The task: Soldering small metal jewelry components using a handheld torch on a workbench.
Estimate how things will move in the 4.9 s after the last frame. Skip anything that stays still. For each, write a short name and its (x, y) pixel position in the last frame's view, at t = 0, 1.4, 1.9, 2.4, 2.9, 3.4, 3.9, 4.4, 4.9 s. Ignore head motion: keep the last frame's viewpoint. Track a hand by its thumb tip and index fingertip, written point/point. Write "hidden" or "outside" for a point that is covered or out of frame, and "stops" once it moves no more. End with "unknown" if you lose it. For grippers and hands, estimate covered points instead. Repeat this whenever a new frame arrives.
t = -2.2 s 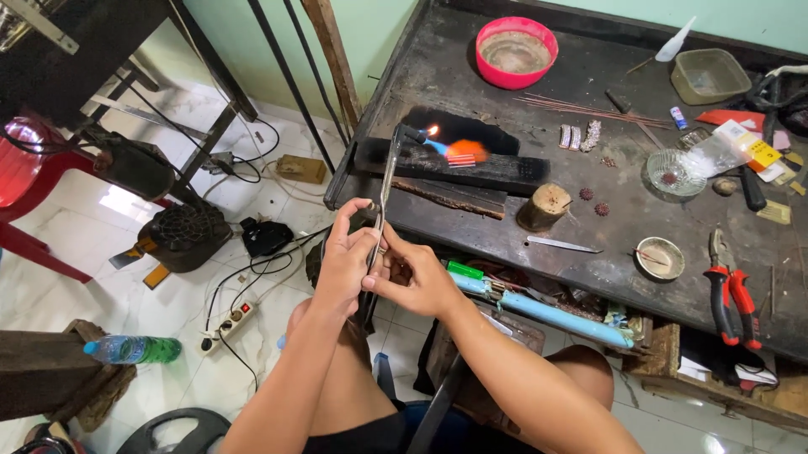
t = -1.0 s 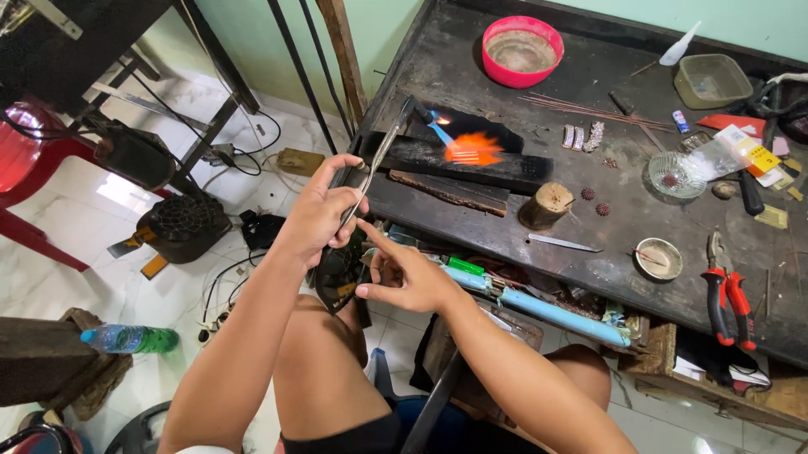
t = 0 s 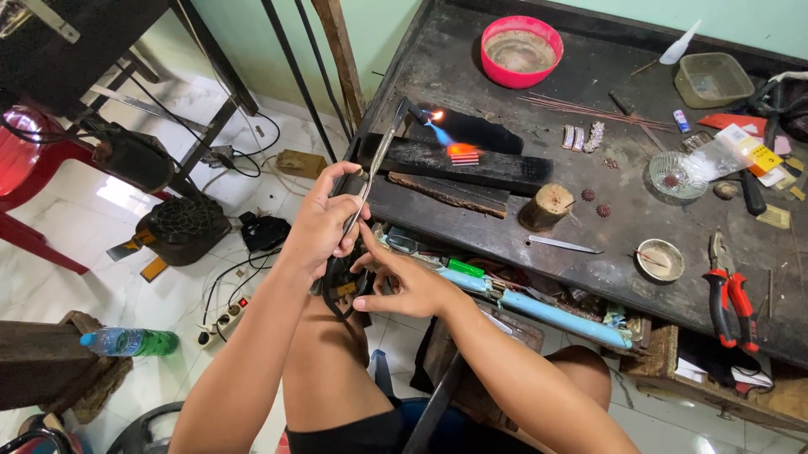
handheld gas torch: (371, 174) (380, 180) (383, 180) (386, 181) (398, 183) (421, 187) (421, 188) (420, 187) (404, 186)
left hand: (354, 203)/(356, 170) (358, 213)/(365, 177) (360, 214)/(370, 180) (363, 210)/(375, 178) (374, 213)/(389, 182) (389, 220)/(414, 190) (391, 221)/(415, 188) (391, 220)/(416, 190) (376, 221)/(398, 189)

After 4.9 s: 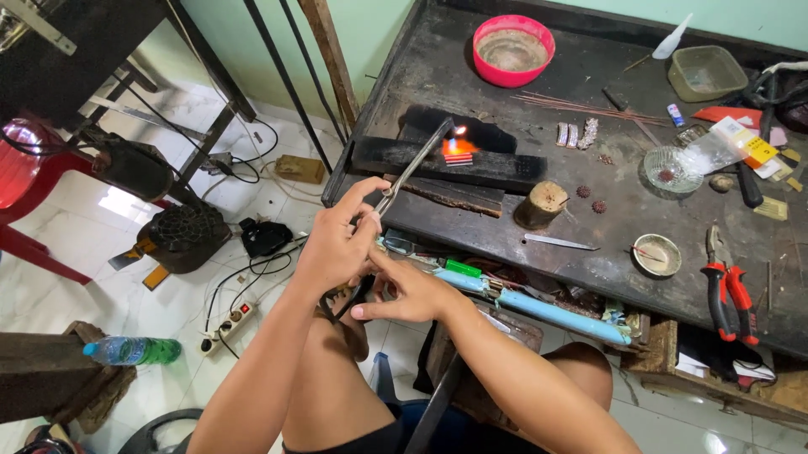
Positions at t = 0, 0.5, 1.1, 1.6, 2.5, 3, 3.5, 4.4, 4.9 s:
handheld gas torch: (396, 185) (384, 191) (380, 203) (381, 207) stops
left hand: (369, 222)/(389, 188) (359, 228)/(371, 194) (366, 241)/(363, 209) (367, 246)/(363, 214) (366, 248)/(361, 213) (365, 248)/(359, 216) (366, 249)/(361, 216) stops
right hand: (356, 314)/(352, 235) (358, 316)/(355, 236) (361, 295)/(360, 271) (365, 296)/(362, 269) (364, 297)/(360, 268) (363, 298)/(361, 268) (363, 298)/(362, 270) (364, 297)/(362, 270) (366, 290)/(366, 273)

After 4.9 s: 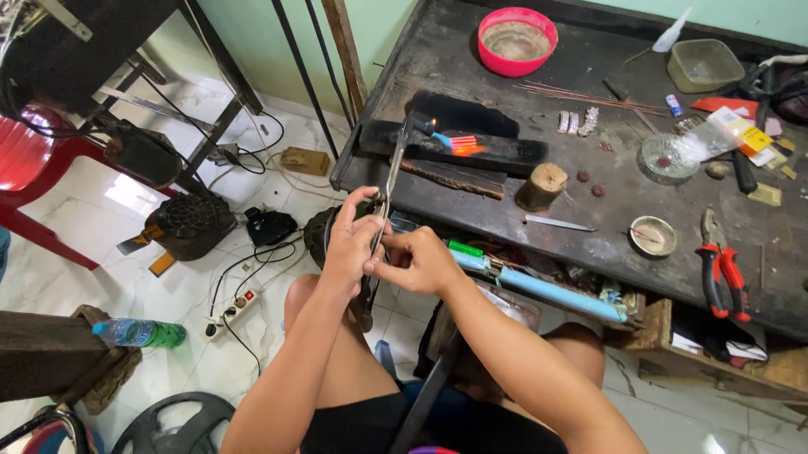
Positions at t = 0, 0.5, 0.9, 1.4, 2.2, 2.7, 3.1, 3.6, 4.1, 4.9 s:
handheld gas torch: (389, 187) (396, 204) (408, 190) (270, 99) (358, 116) stops
metal tweezers: (558, 223) (558, 223) (558, 223) (558, 223) (558, 223) (563, 227) (509, 222) (418, 171) stops
pink plastic bowl: (516, 42) (516, 42) (516, 42) (516, 42) (516, 42) (516, 42) (516, 42) (516, 42) (515, 43) (502, 81)
left hand: (377, 221)/(374, 190) (385, 233)/(387, 202) (394, 223)/(399, 191) (277, 132)/(257, 99) (317, 135)/(316, 129) (538, 233)/(555, 217) (493, 220)/(495, 228) (402, 182)/(402, 175) (406, 181)/(403, 174) (409, 182)/(403, 174)
right hand: (373, 262)/(373, 248) (558, 358)/(558, 346) (576, 392)/(581, 385) (526, 315)/(539, 336) (556, 325)/(559, 327) (544, 332)/(549, 340) (583, 350)/(583, 348) (553, 139)/(558, 139) (519, 86)/(511, 66) (522, 107)/(499, 107)

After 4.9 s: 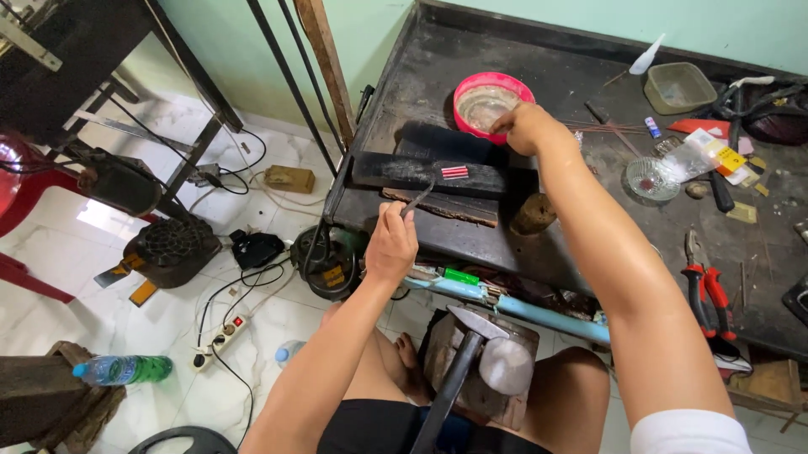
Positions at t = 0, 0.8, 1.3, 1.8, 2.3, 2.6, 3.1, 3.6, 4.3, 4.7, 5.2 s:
metal tweezers: (417, 201) (424, 180) (434, 172) (473, 98) (478, 115) (478, 117) (481, 115) (417, 156) (435, 193) (435, 178) (461, 130)
short metal rod: (454, 168) (454, 168) (452, 170) (491, 107) (483, 124) (482, 124) (460, 134) (433, 147) (444, 222) stops
short metal rod: (454, 172) (454, 172) (454, 172) (454, 172) (454, 172) (454, 172) (454, 172) (454, 172) (454, 172) (453, 170) (470, 136)
left hand: (409, 215)/(403, 207) (423, 183)/(423, 178) (435, 173)/(432, 171) (467, 97)/(460, 105) (474, 110)/(470, 112) (475, 116)/(469, 117) (471, 112)/(465, 117) (416, 160)/(416, 168) (430, 203)/(428, 198) (434, 185)/(432, 180) (458, 127)/(451, 132)
right hand: (514, 133)/(491, 132) (586, 286)/(590, 294) stops

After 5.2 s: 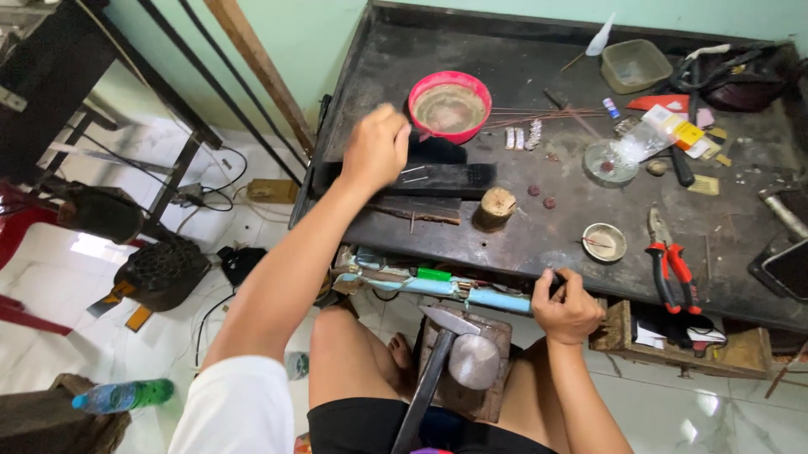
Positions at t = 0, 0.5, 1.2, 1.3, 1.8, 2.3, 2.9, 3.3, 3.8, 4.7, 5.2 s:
metal tweezers: (414, 131) (435, 110) (433, 119) (428, 102) (352, 164) (382, 238) (394, 178) (414, 118) (436, 110) (411, 114) (373, 231)
short metal rod: (427, 135) (438, 116) (445, 124) (440, 105) (423, 161) (405, 223) stops
short metal rod: (412, 170) (412, 170) (412, 170) (412, 170) (412, 170) (412, 170) (412, 171) (427, 115) (442, 114) (428, 106) (393, 214)
left hand: (408, 129)/(403, 134) (424, 109)/(420, 107) (417, 113)/(417, 118) (415, 105)/(417, 110) (356, 160)/(360, 168) (381, 236)/(383, 237) (389, 180)/(387, 178) (405, 118)/(402, 126) (429, 109)/(422, 108) (398, 121)/(402, 124) (369, 226)/(371, 230)

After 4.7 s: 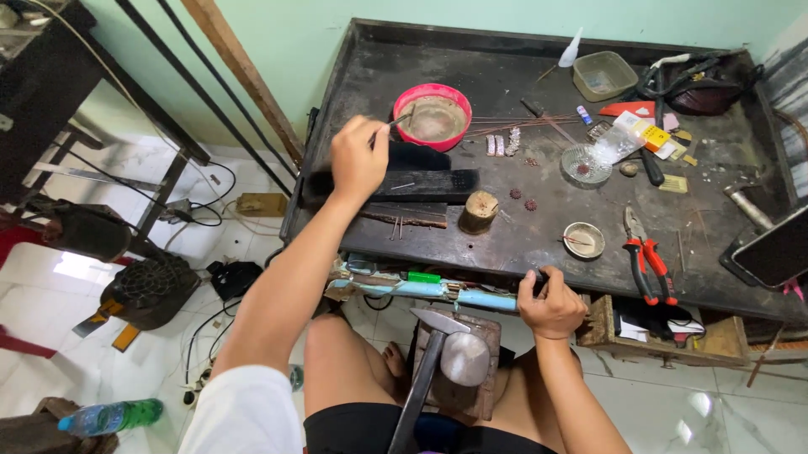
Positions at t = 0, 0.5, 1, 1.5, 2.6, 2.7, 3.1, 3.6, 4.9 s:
metal tweezers: (395, 122) (367, 233) (381, 200) (394, 188) (409, 127) (410, 127) (386, 131) (370, 232) (352, 217)
short metal rod: (412, 115) (381, 219) (389, 225) stops
short metal rod: (403, 187) (403, 187) (403, 187) (409, 180) (419, 130) (421, 130) (404, 121) (380, 228) (384, 220)
left hand: (383, 129)/(386, 132) (358, 230)/(360, 234) (372, 209)/(371, 208) (383, 186)/(383, 188) (404, 122)/(401, 126) (402, 122)/(401, 126) (375, 142)/(378, 145) (355, 241)/(358, 245) (400, 348)/(407, 338)

